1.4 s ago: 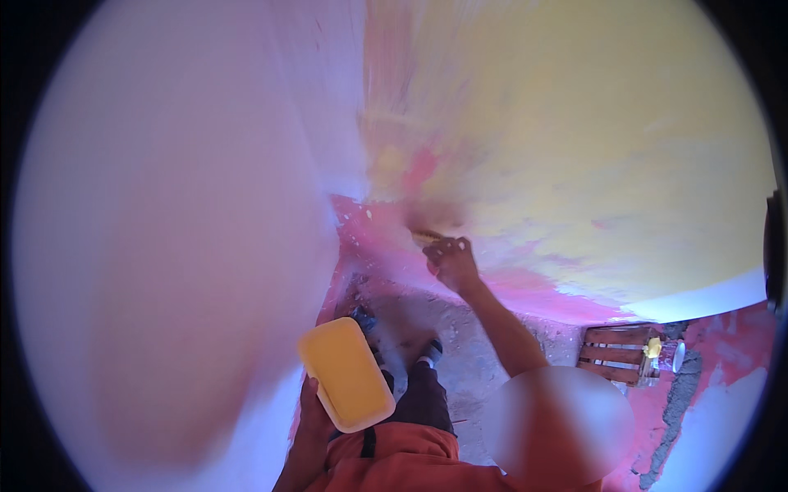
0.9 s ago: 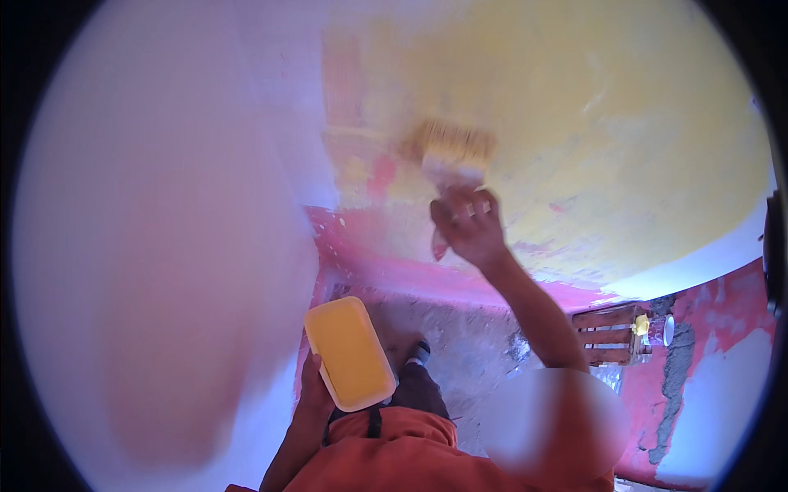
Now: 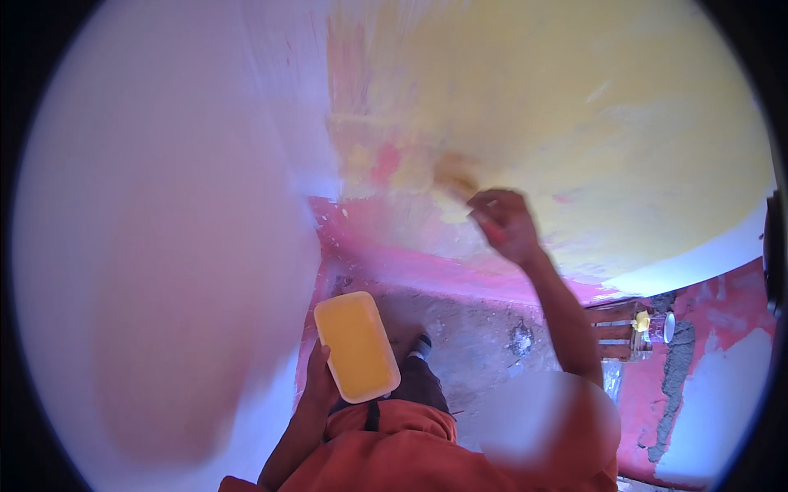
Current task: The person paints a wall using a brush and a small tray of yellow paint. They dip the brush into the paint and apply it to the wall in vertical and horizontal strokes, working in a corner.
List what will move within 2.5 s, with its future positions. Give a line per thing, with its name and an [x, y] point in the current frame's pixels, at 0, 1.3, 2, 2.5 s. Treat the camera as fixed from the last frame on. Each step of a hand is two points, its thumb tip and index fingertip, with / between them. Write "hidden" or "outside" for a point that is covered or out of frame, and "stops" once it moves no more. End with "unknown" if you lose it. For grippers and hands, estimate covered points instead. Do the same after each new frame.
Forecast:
wide paintbrush with red-tipped handle: [472, 200] [441, 227] [444, 238] [514, 328]
rectangular plastic tray of yellow paint: [357, 347] [374, 339] [399, 341] [460, 332]
left hand: [326, 345]/[343, 324] [343, 334]/[364, 315] [369, 345]/[389, 323] [435, 335]/[456, 318]
right hand: [477, 219]/[471, 209] [436, 263]/[432, 250] [442, 273]/[440, 260] [519, 324]/[520, 314]

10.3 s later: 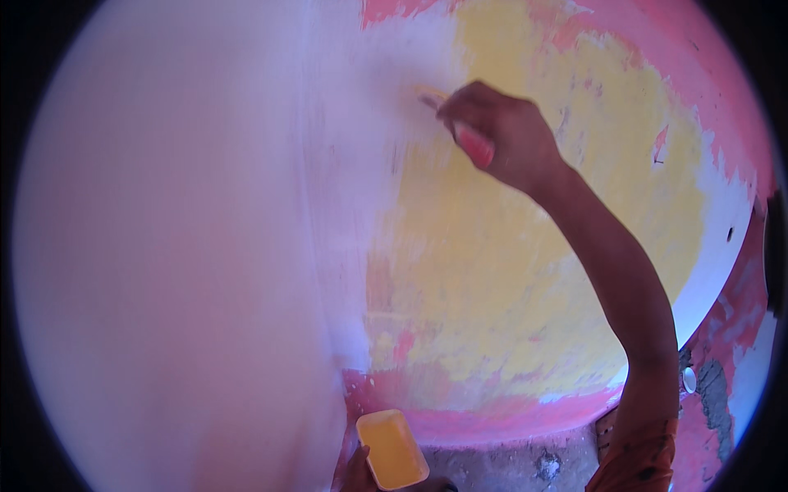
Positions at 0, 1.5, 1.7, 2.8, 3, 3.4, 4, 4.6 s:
wide paintbrush with red-tipped handle: [453, 123] [489, 383] [528, 418] [559, 415] [554, 423] [570, 429] [571, 422] [572, 421]
rectangular plastic tray of yellow paint: [393, 449] [413, 446] [435, 440] [520, 430] [519, 435] [524, 445] [545, 440] [553, 440]
left hand: [368, 443]/[385, 437] [387, 442]/[401, 437] [412, 437]/[427, 432] [513, 427]/[517, 426] [510, 434]/[514, 431] [511, 441]/[520, 438] [532, 437]/[535, 430] [541, 435]/[544, 427]
right hand: [456, 142]/[445, 135] [489, 390]/[491, 383] [528, 419]/[531, 415] [557, 419]/[556, 419] [552, 427]/[550, 422] [573, 422]/[566, 425] [574, 419]/[574, 415] [578, 438]/[576, 428]

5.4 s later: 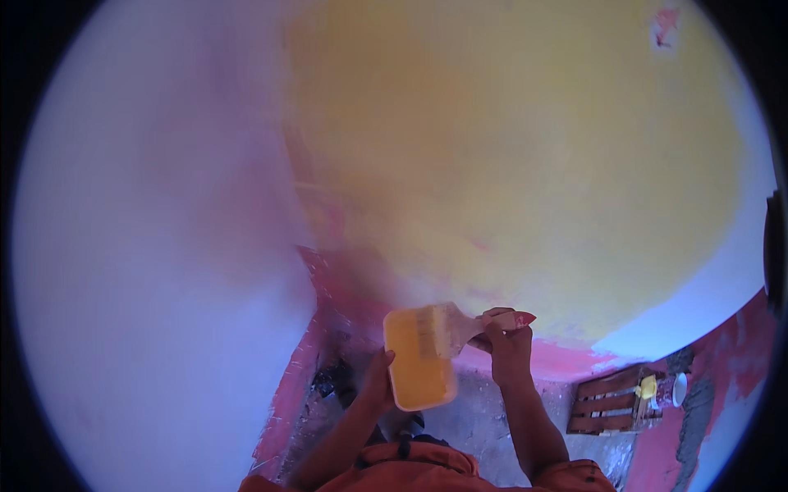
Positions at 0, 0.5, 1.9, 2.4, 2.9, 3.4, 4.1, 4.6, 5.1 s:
wide paintbrush with red-tipped handle: [465, 328] [381, 58] [310, 126] [335, 95] outside [326, 19] outside [317, 77] outside
rectangular plastic tray of yellow paint: [420, 358] [338, 317] [332, 313] [328, 310] [336, 313] [338, 312] hidden hidden hidden
left hand: [391, 353]/[409, 346] [311, 311]/[327, 302] [305, 307]/[326, 306] [302, 303]/[327, 304] [311, 306]/[333, 307] [314, 306]/[337, 306] unknown
right hand: [485, 323]/[484, 316] [407, 46]/[409, 40] [312, 128]/[308, 122] [331, 129]/[337, 112] outside [324, 33]/[324, 24] outside [331, 56]/[318, 56] outside

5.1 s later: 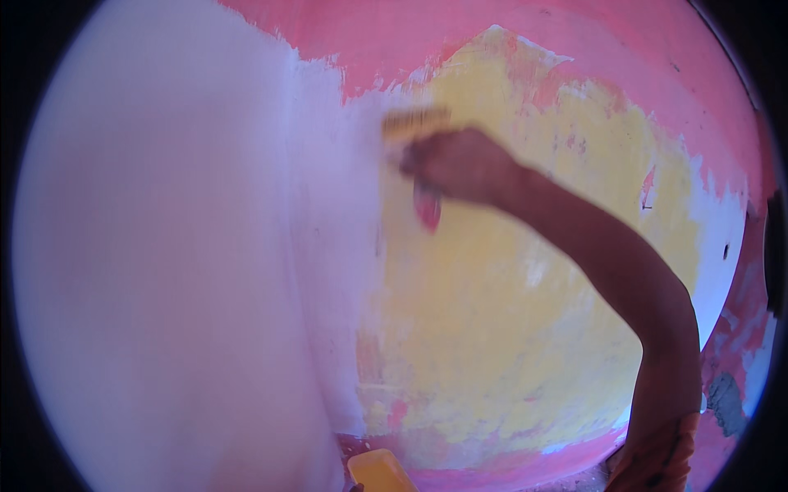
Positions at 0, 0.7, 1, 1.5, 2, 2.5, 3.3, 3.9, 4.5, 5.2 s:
wide paintbrush with red-tipped handle: [420, 154] [420, 128] [435, 112] [428, 75] [403, 206] [411, 197] [472, 106] [435, 433] [415, 234] [443, 238]
right hand: [431, 174]/[409, 168] [435, 121]/[414, 111] [445, 109]/[428, 104] [427, 98]/[411, 85] [400, 217]/[389, 200] [421, 216]/[398, 202] [477, 120]/[460, 100] [440, 445]/[437, 440] [423, 226]/[411, 205] [431, 260]/[421, 246]

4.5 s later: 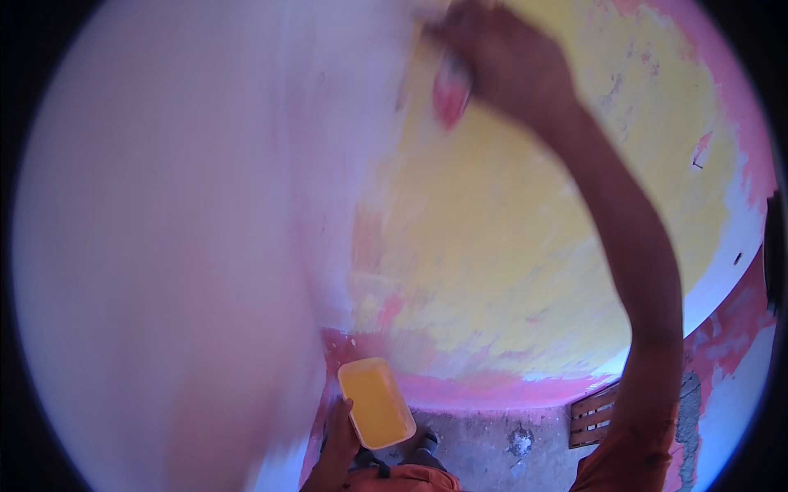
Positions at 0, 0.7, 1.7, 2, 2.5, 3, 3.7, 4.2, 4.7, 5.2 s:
wide paintbrush with red-tipped handle: [451, 74] [493, 73] [405, 357] [402, 392] [405, 387] [400, 389] [405, 381] [419, 300] [463, 123] [395, 332]
rectangular plastic tray of yellow paint: [377, 403] [373, 407] [382, 407] [385, 404] [395, 403] [395, 399] [396, 400] [374, 397] [365, 403] [365, 404]
left hand: [349, 399]/[365, 390] [346, 403]/[358, 392] [357, 405]/[368, 393] [360, 399]/[373, 387] [371, 398]/[381, 386] [371, 394]/[382, 382] [372, 395]/[383, 381] [349, 394]/[364, 379] [338, 401]/[351, 388] [339, 401]/[351, 388]
right hand: [462, 66]/[450, 41] [474, 97]/[463, 80] [402, 357]/[401, 348] [399, 388]/[402, 383] [410, 381]/[409, 378] [406, 406]/[398, 394] [409, 395]/[404, 381] [413, 305]/[411, 288] [441, 133]/[423, 109] [401, 350]/[389, 339]

